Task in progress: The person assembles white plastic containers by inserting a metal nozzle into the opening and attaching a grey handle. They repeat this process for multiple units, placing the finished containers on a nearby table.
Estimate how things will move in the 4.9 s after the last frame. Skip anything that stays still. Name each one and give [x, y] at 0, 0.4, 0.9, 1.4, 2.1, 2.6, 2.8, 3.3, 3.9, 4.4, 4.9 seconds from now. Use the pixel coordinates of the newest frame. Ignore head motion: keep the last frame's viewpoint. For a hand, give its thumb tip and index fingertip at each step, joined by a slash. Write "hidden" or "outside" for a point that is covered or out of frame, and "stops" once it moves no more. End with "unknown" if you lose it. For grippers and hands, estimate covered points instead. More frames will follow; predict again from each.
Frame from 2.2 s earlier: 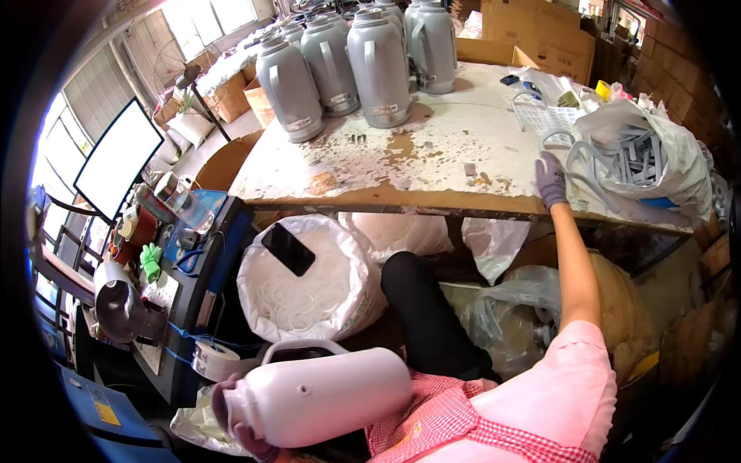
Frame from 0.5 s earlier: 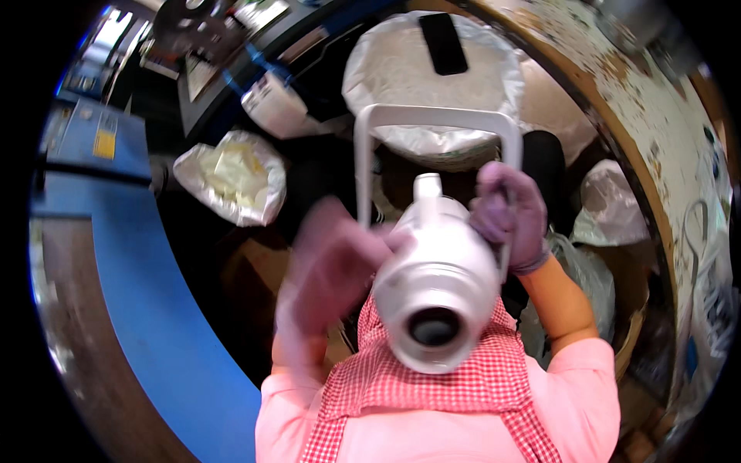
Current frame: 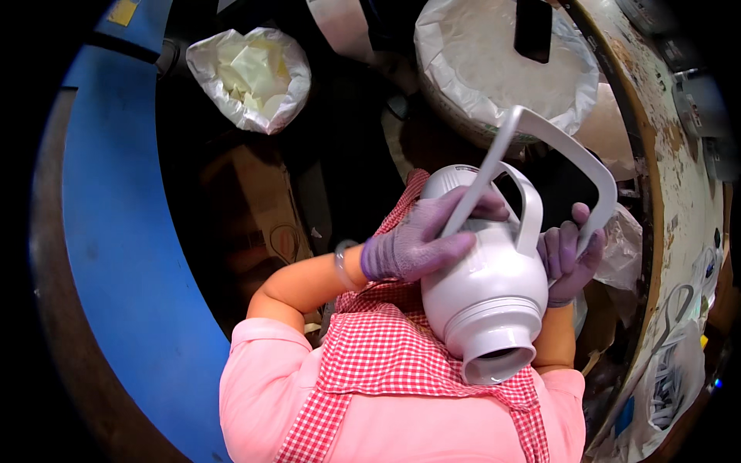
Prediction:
pale grey plastic flask shell: [482, 272] [549, 180] [477, 191] [470, 191] [450, 188] [456, 186] [457, 187] [449, 185] [450, 161] [499, 161] [540, 212]
grey U-shaped carry handle: [564, 141] [358, 78] [295, 127] [324, 125] [262, 108] [285, 114] [280, 117] [277, 142] [292, 118] hidden hidden
round flask base with metal band: hidden hidden hidden hidden hidden hidden [531, 252] [527, 246] [550, 259] [580, 278] [588, 257]
large clear plastic bag: [568, 318] [568, 318] [510, 323] [503, 334] [571, 328] [540, 321] [526, 317] [537, 308] [539, 301] [627, 377] [627, 377]
left hand: [476, 239]/[500, 204] [501, 209]/[425, 67] [400, 167]/[386, 91] [388, 175]/[391, 120] [353, 120]/[352, 94] [366, 134]/[368, 94] [365, 136]/[367, 94] [355, 158]/[358, 110] [381, 183]/[340, 95] [448, 158]/[415, 66] [419, 132]/[378, 45]
right hand: [604, 230]/[575, 199] [477, 323]/[547, 236] [524, 350]/[550, 356] [498, 378]/[501, 382] [620, 341]/[630, 334] [520, 328]/[523, 314] [555, 327]/[572, 329] [528, 261]/[529, 264] [492, 240]/[494, 238] [612, 287]/[613, 274] [548, 330]/[620, 300]

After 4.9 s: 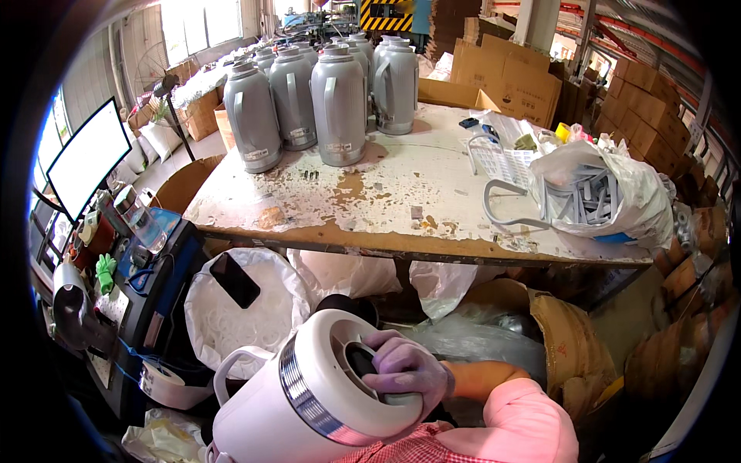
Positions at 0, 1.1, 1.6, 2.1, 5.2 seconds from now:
pale grey plastic flask shell: [295, 405] [212, 402] [291, 421] [434, 170] [392, 103]
grey U-shaped carry handle: hidden hidden [133, 432] [505, 198] hidden
round flask base with metal band: [353, 376] [290, 348] [334, 306] [384, 257] [369, 164]
left hand: [238, 426]/[186, 408] [147, 433]/[112, 422] [156, 450]/[123, 445] [287, 416]/[219, 364] unknown
right hand: [381, 431]/[368, 380] [293, 351]/[283, 321] [333, 386]/[318, 378] [498, 211]/[474, 196] [417, 316]/[415, 304]

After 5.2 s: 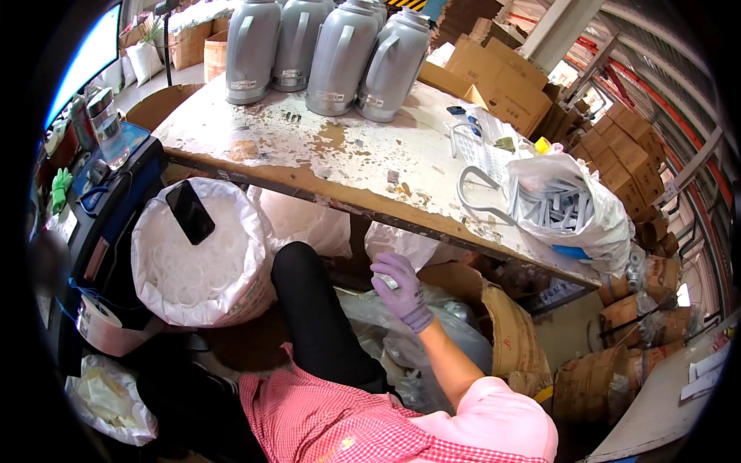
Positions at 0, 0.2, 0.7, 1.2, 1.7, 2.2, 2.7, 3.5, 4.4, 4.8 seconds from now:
pale grey plastic flask shell: hidden hidden hidden hidden hidden hidden outside outside [249, 402] [283, 423]
right hand: [375, 281]/[376, 268] [367, 283]/[368, 270] [361, 288]/[361, 276] [350, 295]/[348, 281] [336, 292]/[333, 278] [251, 302]/[238, 291] [243, 343]/[241, 341] [222, 372]/[207, 366] [270, 297]/[220, 275] [272, 379]/[259, 359]

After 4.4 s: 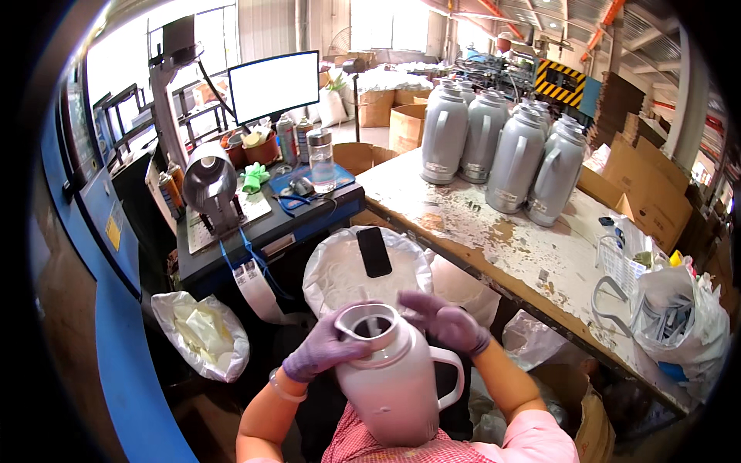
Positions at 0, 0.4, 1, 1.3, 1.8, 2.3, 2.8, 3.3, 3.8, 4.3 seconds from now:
pale grey plastic flask shell: [388, 376] [411, 392] [312, 350] [285, 347] [292, 341] [324, 348] [318, 339] [310, 328] [318, 314] [326, 338]
translucent white sealing ring: hidden hidden hidden hidden [352, 257] [373, 314] hidden hidden hidden hidden
left hand: [368, 345]/[374, 308] [416, 366]/[423, 328] [290, 371]/[279, 313] [303, 385]/[265, 335] [322, 375]/[291, 334] [351, 373]/[323, 325] [359, 351]/[329, 315] [349, 349]/[305, 308] [337, 396]/[288, 365] [349, 399]/[308, 375]
right hand: [437, 322]/[402, 298] [414, 369]/[413, 353] [561, 165]/[555, 147] [366, 220]/[366, 212] [350, 255]/[350, 250] [376, 341]/[368, 326] [348, 353]/[336, 346] [360, 359]/[335, 331] [364, 241]/[359, 234] [276, 297]/[272, 293]

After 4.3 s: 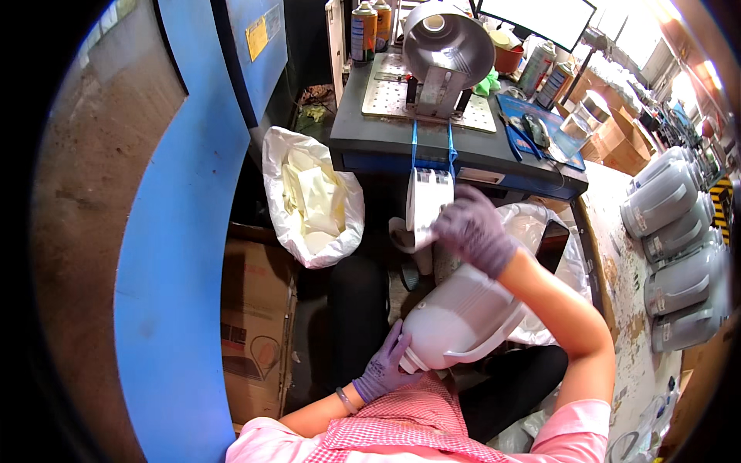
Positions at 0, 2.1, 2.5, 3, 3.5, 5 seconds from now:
pale grey plastic flask shell: [463, 315] [442, 300] [467, 304] [469, 329] [568, 82] [458, 54]
pale grey plastic flask shell: [447, 46] [447, 46] [447, 46] [447, 46] [417, 19] [514, 410]
printed label sticker: hidden [490, 257] [520, 274] hidden hidden hidden
left hand: [423, 372]/[410, 331] [401, 369]/[381, 323] [411, 364]/[401, 324] [326, 235]/[352, 211] [379, 30]/[377, 20] [459, 368]/[480, 286]
right hand: [444, 233]/[443, 225] [536, 283]/[542, 279] [522, 246]/[526, 257] [566, 333]/[569, 315] [590, 139]/[585, 131] [588, 403]/[609, 389]

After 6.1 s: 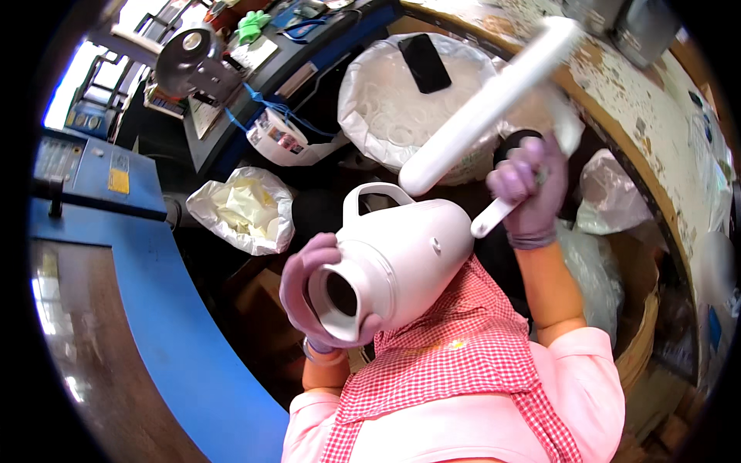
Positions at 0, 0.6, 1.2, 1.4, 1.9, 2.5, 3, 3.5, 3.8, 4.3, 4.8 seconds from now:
pale grey plastic flask shell: [394, 264] [425, 276] [454, 292] [451, 288] [415, 234] [422, 238] [423, 243] [552, 188] [602, 223] [591, 241] [598, 245]
grey U-shaped carry handle: [492, 104] [399, 139] [450, 163] [442, 148] [272, 302] [272, 243] [285, 252] [508, 181] [534, 172] [543, 189] [546, 187]
large clear plastic bag: [585, 284] [585, 284] [585, 284] [585, 284] [585, 284] [562, 308] [569, 306] [595, 315] [587, 319] [596, 315] [565, 325]
worn brown cardboard box: [643, 330] [643, 330] [643, 330] [643, 330] [643, 330] [643, 330] [643, 330] [628, 327] [613, 340] [637, 335] [637, 335]
left hand: [392, 322]/[288, 248] [446, 345]/[391, 331] [418, 274]/[427, 270] [406, 252]/[406, 233] [322, 243]/[279, 183] [304, 198]/[272, 153] [306, 198]/[277, 157] [471, 173]/[460, 117] [589, 212]/[580, 178] [580, 222]/[562, 202] [572, 214]/[558, 201]
right hand: [546, 130]/[540, 167] [441, 175]/[436, 196] [547, 186]/[526, 221] [545, 175]/[503, 187] [519, 284]/[520, 279] [591, 315]/[601, 316] [581, 315]/[582, 310] [668, 263]/[665, 262] [658, 253]/[652, 249] [553, 336]/[558, 326] [547, 300]/[544, 299]

